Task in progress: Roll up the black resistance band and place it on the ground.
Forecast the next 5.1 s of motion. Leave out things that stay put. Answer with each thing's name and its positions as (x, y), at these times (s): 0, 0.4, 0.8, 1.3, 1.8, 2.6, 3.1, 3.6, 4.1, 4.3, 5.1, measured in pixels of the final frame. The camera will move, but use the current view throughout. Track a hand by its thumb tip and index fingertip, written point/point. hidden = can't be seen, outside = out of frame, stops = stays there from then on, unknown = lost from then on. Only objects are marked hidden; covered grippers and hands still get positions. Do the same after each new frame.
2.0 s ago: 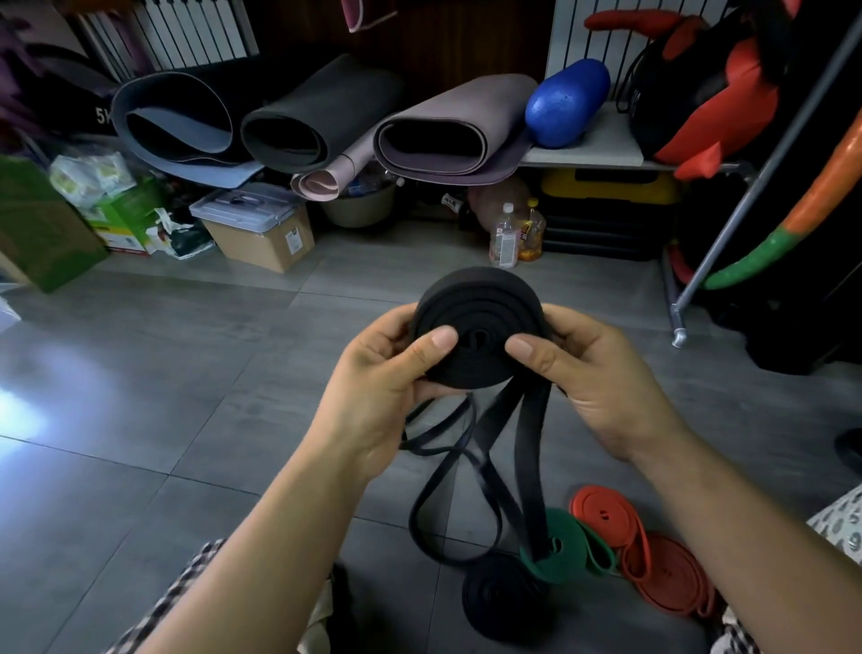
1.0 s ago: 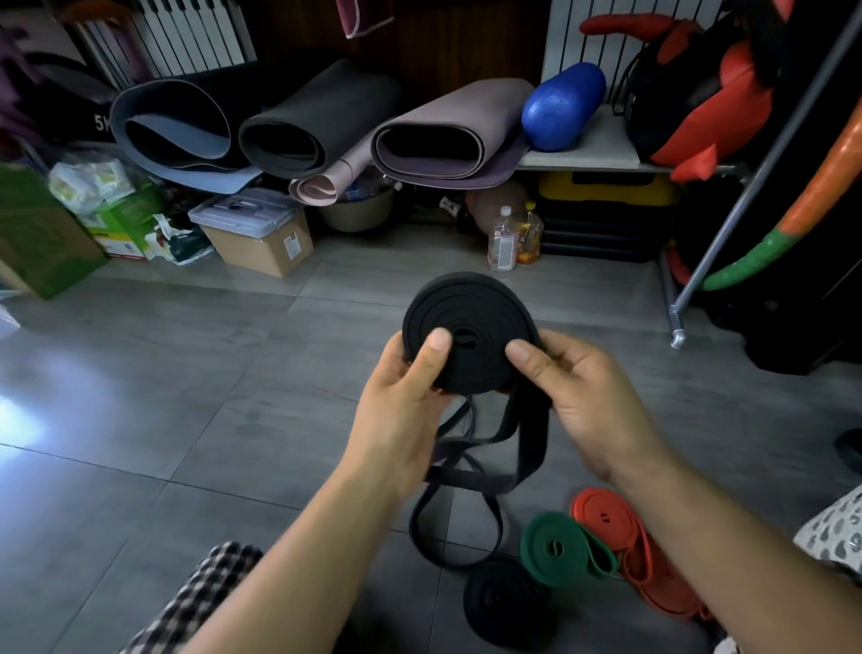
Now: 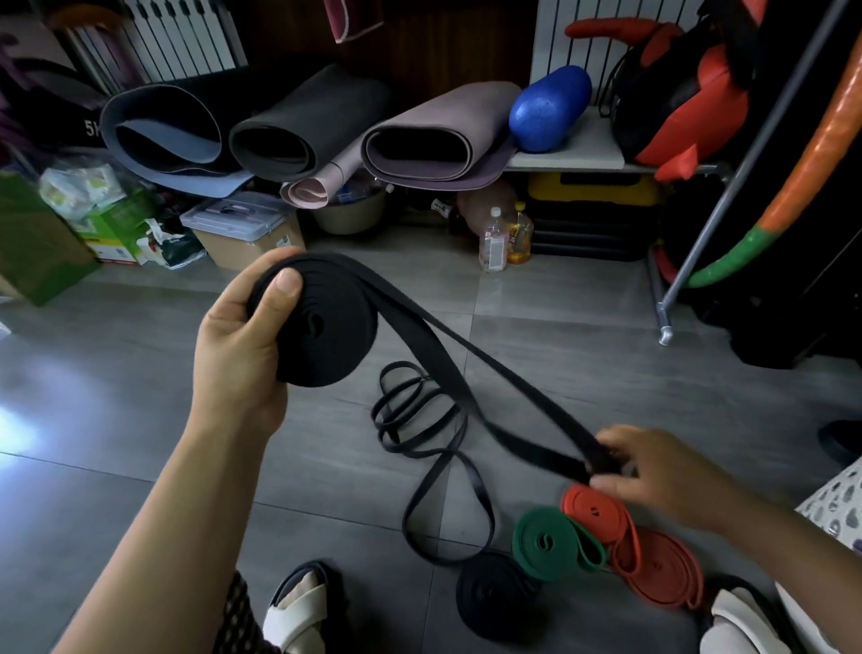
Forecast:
black resistance band: (318, 322) (355, 349) (498, 403) (472, 364) (514, 378) (513, 398) (509, 408) (500, 417) (501, 450) (487, 473) (496, 574)
left hand: (296, 271)/(304, 248) (353, 301)/(349, 274) (499, 381)/(513, 352) (455, 322)/(455, 295) (481, 329)/(471, 338) (508, 339)/(509, 334) (472, 372)/(485, 381) (456, 366)/(477, 373) (484, 384)/(484, 386) (458, 418)/(458, 428) (463, 563)/(461, 567)
right hand: (584, 480)/(593, 474) (667, 452)/(641, 425) (509, 424)/(490, 367) (512, 358)/(484, 350) (526, 355)/(512, 340) (514, 357)/(502, 352) (524, 381)/(517, 386) (543, 386)/(515, 398) (528, 399)/(506, 403) (530, 439)/(525, 446) (505, 594)/(521, 590)

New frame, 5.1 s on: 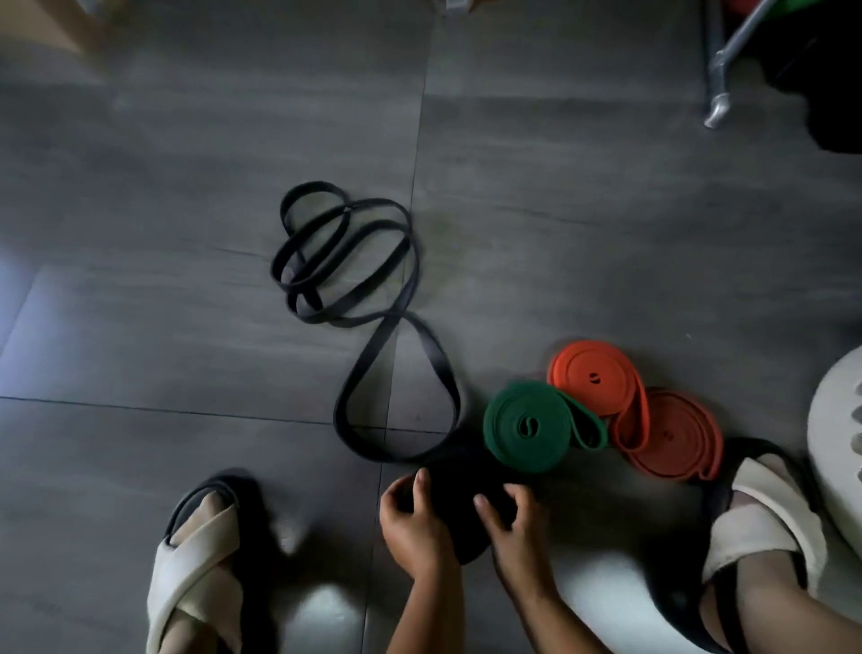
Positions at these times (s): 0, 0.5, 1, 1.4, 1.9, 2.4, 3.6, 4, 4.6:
black resistance band: (461, 502) (466, 483) (452, 496) stops
black resistance band with white logo: (370, 299) (370, 299) (370, 299) (352, 285) (325, 201) (388, 161) (399, 223) (385, 173) (396, 74)
left hand: (416, 472)/(414, 476) (455, 467)/(419, 447) (401, 457)/(389, 424) (389, 390)/(363, 393) unknown
right hand: (474, 499)/(495, 485) (486, 490)/(516, 478) (488, 491)/(528, 479) (437, 441)/(472, 405) unknown

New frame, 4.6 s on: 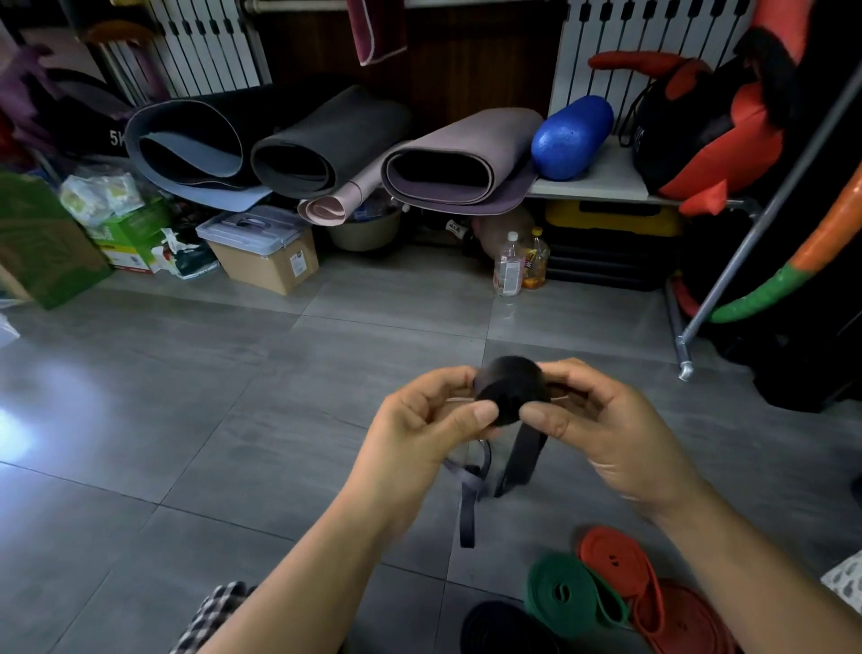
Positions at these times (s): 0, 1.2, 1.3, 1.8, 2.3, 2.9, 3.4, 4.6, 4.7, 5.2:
black resistance band with white logo: (510, 388) (513, 380) (518, 416) (520, 410) (515, 401) (528, 406) (520, 397) (500, 386) (500, 373) (501, 386)
left hand: (507, 410)/(500, 383) (512, 403)/(508, 371) (510, 431)/(518, 387) (508, 426)/(515, 390) (513, 415)/(514, 381) (515, 416)/(508, 390) (518, 413)/(505, 394) (484, 399)/(481, 370) (494, 387)/(479, 373) (499, 372)/(493, 361)
right hand: (513, 403)/(505, 379) (529, 409)/(516, 369) (520, 437)/(508, 410) (528, 436)/(521, 404) (534, 422)/(522, 383) (556, 417)/(535, 381) (564, 420)/(542, 373) (536, 410)/(516, 368) (532, 402)/(509, 364) (543, 403)/(515, 349)

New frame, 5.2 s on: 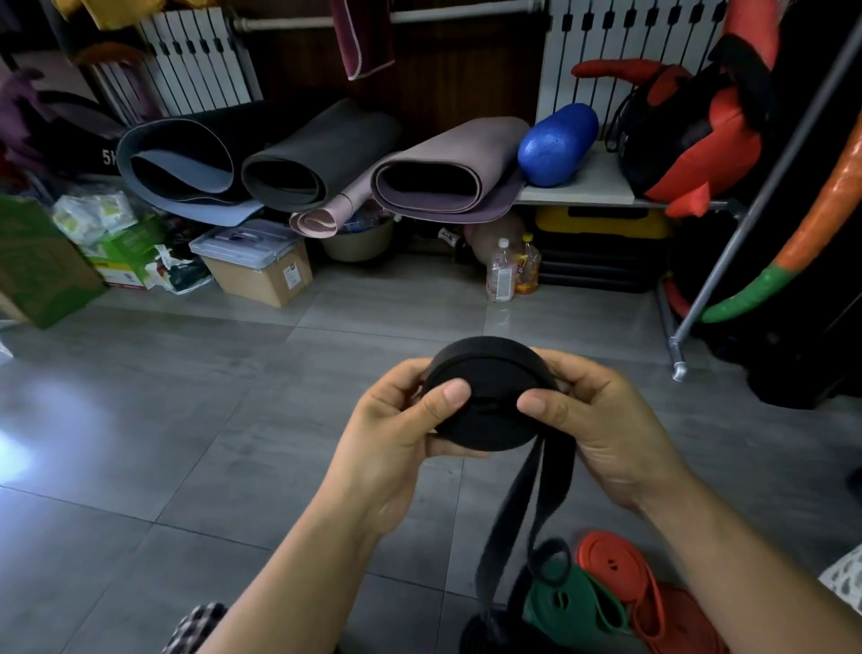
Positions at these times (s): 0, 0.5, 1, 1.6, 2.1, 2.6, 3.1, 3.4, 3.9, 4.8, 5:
black resistance band with white logo: (489, 394) (495, 402) (504, 410) (479, 379) (466, 380) (482, 426) (456, 388) (336, 352) (309, 379) (410, 429) (491, 465)
left hand: (477, 381)/(473, 370) (470, 389)/(473, 362) (481, 414)/(483, 382) (453, 392)/(455, 358) (441, 395)/(444, 358) (497, 412)/(497, 351) (453, 332)/(457, 312) (308, 299)/(324, 293) (281, 328)/(295, 325) (420, 383)/(430, 365) (516, 427)/(525, 414)
right hand: (520, 412)/(493, 359) (523, 422)/(499, 374) (528, 423)/(507, 379) (555, 378)/(531, 328) (543, 424)/(517, 363) (510, 423)/(486, 394) (555, 582)/(536, 554) (633, 623)/(623, 623) (728, 466)/(737, 460) (671, 587)/(654, 514) (560, 503)/(530, 428)

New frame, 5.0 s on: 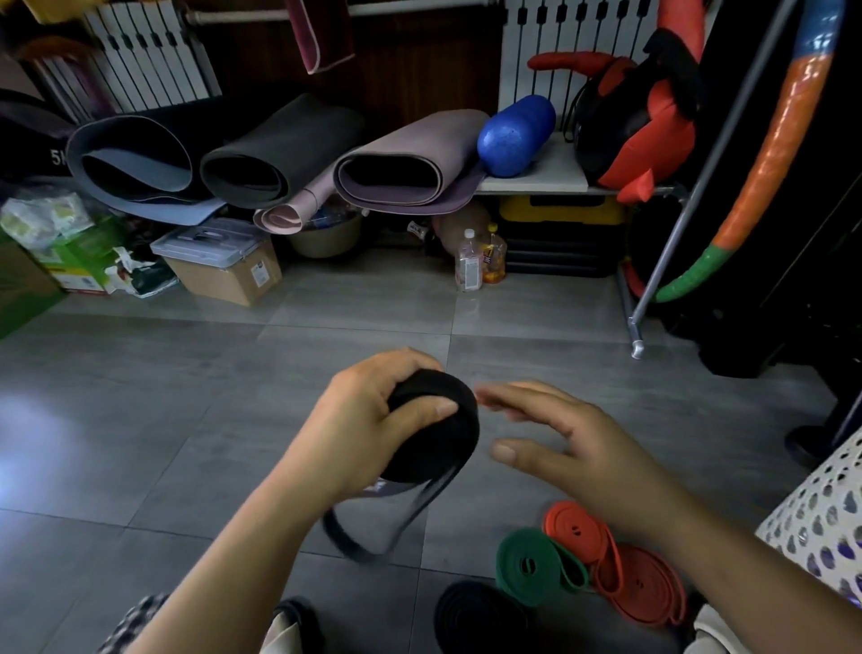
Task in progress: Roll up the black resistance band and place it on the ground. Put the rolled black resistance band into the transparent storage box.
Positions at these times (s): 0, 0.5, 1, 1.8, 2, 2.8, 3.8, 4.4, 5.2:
black resistance band with white logo: (428, 426) (407, 409) (449, 380) (461, 370) (459, 372) (468, 401) (477, 471) (466, 626) (466, 624)
left hand: (451, 392)/(457, 379) (434, 370)/(432, 353) (426, 318)/(431, 321) (414, 322)/(438, 328) (410, 331)/(435, 336) (428, 374)/(440, 372) (452, 399)/(465, 404) (422, 594)/(426, 612) (454, 611)/(423, 617)
right hand: (483, 451)/(462, 391) (444, 385)/(421, 378) (492, 363)/(454, 349) (503, 361)/(466, 357) (496, 357)/(473, 351) (515, 378)/(492, 385) (484, 407)/(473, 422) (517, 622)/(512, 615) (500, 597)/(519, 616)

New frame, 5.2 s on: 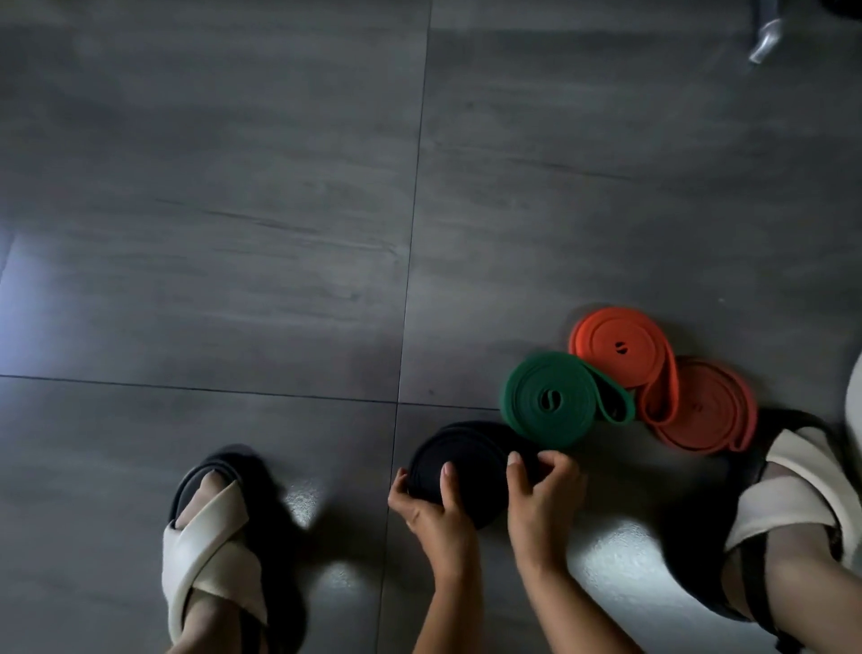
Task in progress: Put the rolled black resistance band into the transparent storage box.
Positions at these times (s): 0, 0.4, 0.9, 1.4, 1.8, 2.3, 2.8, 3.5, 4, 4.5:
black resistance band with white logo: (463, 476) (462, 480) (452, 482) (375, 470) hidden hidden hidden hidden hidden hidden
left hand: (446, 463)/(405, 465) (426, 470)/(422, 452) (415, 457)/(416, 450) (328, 447)/(290, 427) unknown
right hand: (512, 449)/(534, 460) (518, 458)/(533, 449) (506, 475)/(517, 470) (487, 416)/(471, 432) unknown

